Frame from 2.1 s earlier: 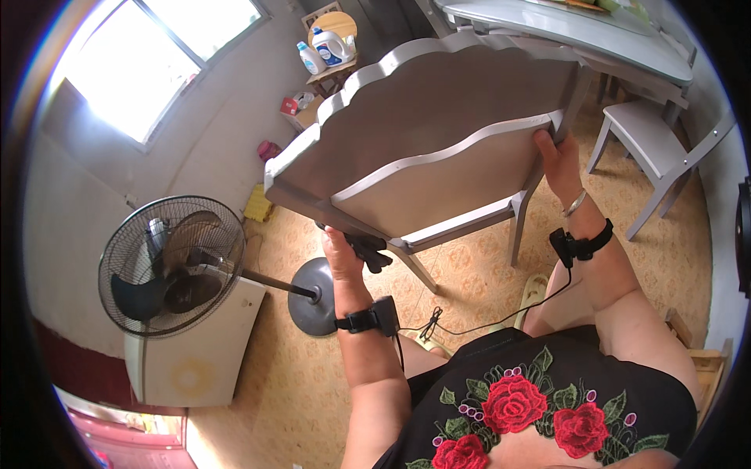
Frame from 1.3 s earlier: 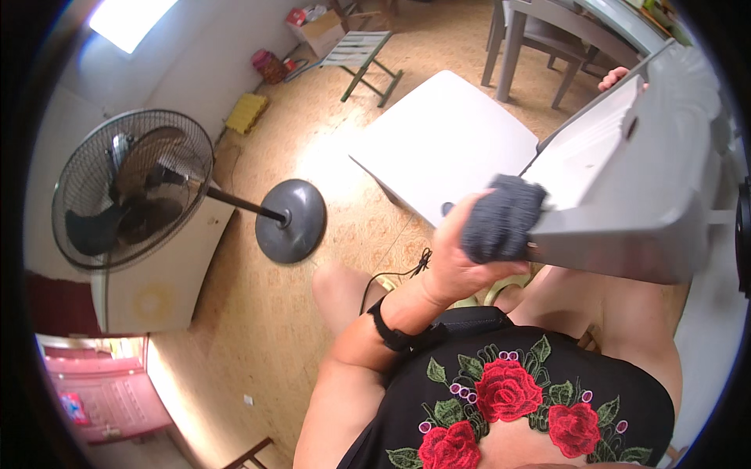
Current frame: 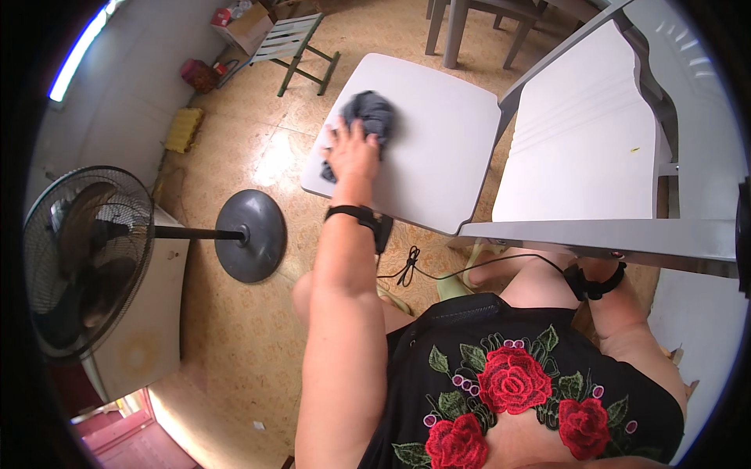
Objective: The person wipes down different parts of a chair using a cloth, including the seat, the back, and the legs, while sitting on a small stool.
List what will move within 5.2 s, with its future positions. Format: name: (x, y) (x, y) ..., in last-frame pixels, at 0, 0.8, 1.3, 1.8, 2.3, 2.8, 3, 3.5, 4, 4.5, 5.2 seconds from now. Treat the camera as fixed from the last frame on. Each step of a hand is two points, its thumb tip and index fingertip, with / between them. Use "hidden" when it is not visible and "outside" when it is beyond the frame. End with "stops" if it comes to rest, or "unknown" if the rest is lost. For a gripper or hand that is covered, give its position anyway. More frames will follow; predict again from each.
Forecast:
gray and white wooden chair: (481, 158) (481, 158) (482, 171) (480, 148) (481, 136) stops
dark gray cloth: (365, 127) (393, 212) (393, 212) (393, 212) (393, 212) (408, 170) (392, 142) (380, 122) (402, 180) (448, 186) (433, 112)
left hand: (371, 138)/(356, 122) (365, 173)/(343, 153) (317, 158)/(314, 160) (332, 193)/(333, 198) (342, 215)/(327, 188) (421, 195)/(407, 146) (407, 169)/(391, 123) (397, 143)/(373, 116) (398, 195)/(396, 167) (406, 207)/(417, 182) (435, 220)/(413, 183)
right hand: (532, 232)/(524, 215) (514, 262)/(526, 238) (548, 219)/(558, 202) (586, 177)/(596, 138) (448, 244)/(453, 205) (404, 178)/(409, 133) (386, 148)/(389, 113) (375, 118)/(376, 98) (400, 168)/(412, 150) (449, 169)/(471, 142) (434, 92)/(445, 72)

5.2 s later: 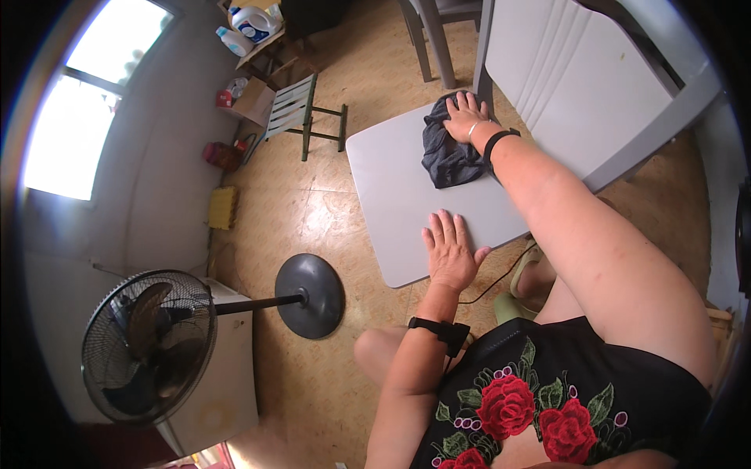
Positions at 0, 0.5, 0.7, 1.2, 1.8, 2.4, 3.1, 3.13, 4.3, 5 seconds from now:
dark gray cloth: (452, 143) (429, 174) (435, 197) (449, 239) (395, 202) (420, 255) (409, 242) (407, 241) (384, 197) (413, 225)
left hand: (483, 246)/(453, 216) (482, 240)/(437, 208) (465, 232)/(433, 204) (450, 255)/(431, 235) (395, 221)/(386, 202) (419, 271)/(412, 267) (409, 256)/(398, 245) (408, 254)/(397, 242) (391, 219)/(378, 205) (402, 235)/(396, 224)
right hand: (447, 122)/(450, 99) (418, 170)/(410, 149) (433, 198)/(425, 176) (455, 247)/(454, 222) (400, 209)/(399, 190) (425, 258)/(418, 241) (424, 243)/(405, 224) (423, 241)/(404, 222) (397, 213)/(372, 179) (422, 221)/(407, 206)

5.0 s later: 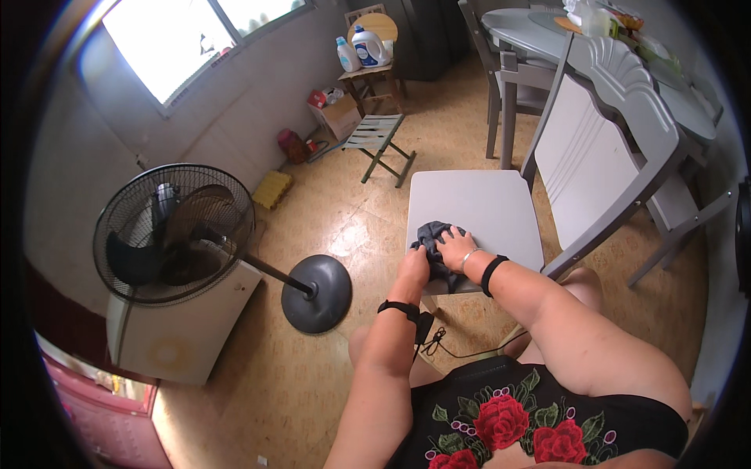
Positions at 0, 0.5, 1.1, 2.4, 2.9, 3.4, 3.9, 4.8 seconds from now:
dark gray cloth: (439, 251) (454, 267) (448, 236) (463, 264) (472, 265) (465, 236) (465, 230) (453, 274)
left hand: (425, 263)/(423, 253) (438, 276)/(437, 268) (434, 242)/(434, 231) (448, 274)/(446, 262) (457, 269)/(460, 257) (451, 237)/(454, 225) (450, 229)/(448, 226) (444, 301)/(439, 281)
right hand: (445, 257)/(437, 242) (457, 298)/(457, 267) (447, 258)/(449, 233) (460, 284)/(464, 262) (476, 276)/(478, 266) (469, 246)/(472, 231) (468, 240)/(469, 220) (462, 288)/(457, 271)

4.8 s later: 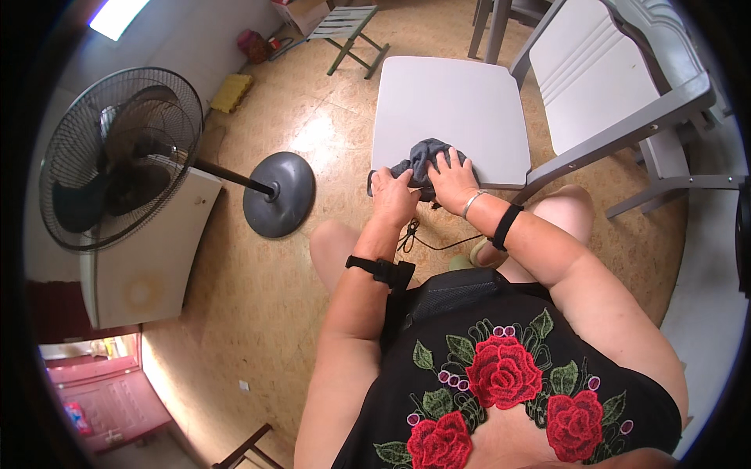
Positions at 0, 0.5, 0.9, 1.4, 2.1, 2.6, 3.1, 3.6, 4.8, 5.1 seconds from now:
dark gray cloth: (427, 166) (410, 157) (402, 169) (401, 178) (408, 158) (414, 112) (417, 92) (470, 92) (460, 191) (409, 187)
left hand: (416, 197)/(411, 173) (392, 180)/(386, 149) (378, 182)/(372, 156) (374, 184)/(372, 175) (400, 173)/(385, 168) (400, 182)/(394, 182) (397, 184)/(390, 182) (396, 179)/(390, 176) (381, 195)/(358, 162) (408, 227)/(395, 161)
right hand: (437, 183)/(431, 164) (413, 171)/(406, 152) (419, 179)/(412, 171) (422, 170)/(408, 160) (393, 132)/(383, 123) (397, 79)/(390, 71) (404, 59)/(407, 56) (483, 71)/(490, 70) (452, 167)/(449, 160) (411, 151)/(397, 150)

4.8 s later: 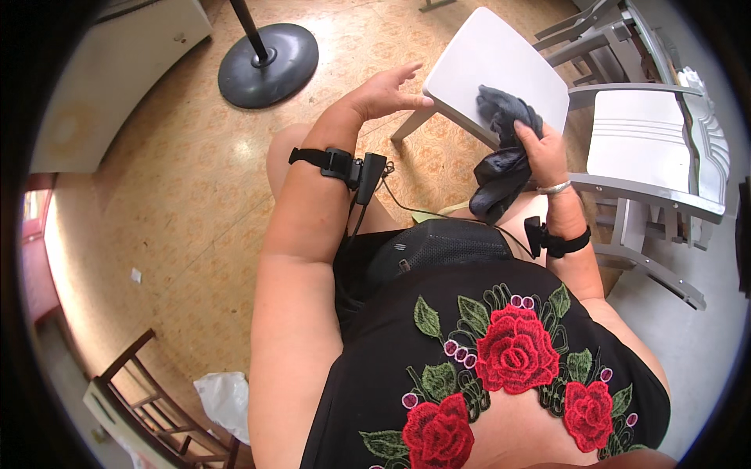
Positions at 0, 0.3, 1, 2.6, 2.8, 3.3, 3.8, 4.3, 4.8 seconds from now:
dark gray cloth: (507, 149) (494, 116) (359, 94) (478, 179) (474, 149) (477, 90) (484, 105) (510, 78) (530, 78)
left hand: (432, 106)/(416, 65) (470, 149)/(480, 86) (368, 92)/(366, 87) (465, 172)/(479, 171) (461, 140)/(469, 138) (469, 98)/(483, 90) (465, 101)/(473, 63) (453, 130)/(458, 83) (453, 140)/(470, 95)
right hand: (517, 126)/(512, 118) (534, 90)/(510, 79) (485, 111)/(501, 90) (475, 124)/(497, 101) (481, 126)/(501, 104) (475, 117)/(508, 93) (471, 120)/(490, 99) (504, 80)/(526, 71) (526, 82)/(543, 75)

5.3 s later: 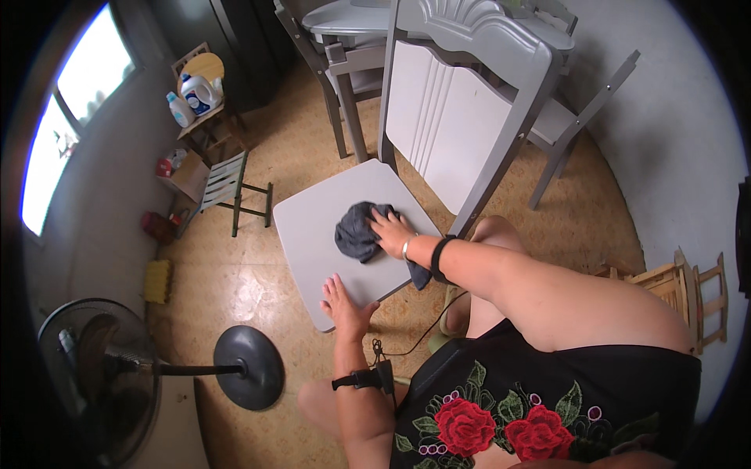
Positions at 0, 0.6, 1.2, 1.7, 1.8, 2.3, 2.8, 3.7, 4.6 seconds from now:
dark gray cloth: (370, 233) (384, 272) (396, 273) (466, 126) (469, 123) (476, 143) (476, 136) (442, 101) (420, 248)
left hand: (374, 307)/(332, 277) (372, 287)/(349, 267) (387, 261)/(383, 258) (459, 113)/(449, 98) (471, 118)/(462, 99) (475, 155)/(476, 136) (473, 147)/(475, 132) (485, 106)/(480, 77) (415, 253)/(419, 247)
right hand: (378, 245)/(367, 221) (511, 155)/(548, 120) (506, 105)/(503, 92) (513, 113)/(523, 80) (512, 114)/(522, 82) (517, 112)/(527, 83) (516, 112)/(525, 83) (543, 98)/(528, 78) (554, 92)/(532, 77)

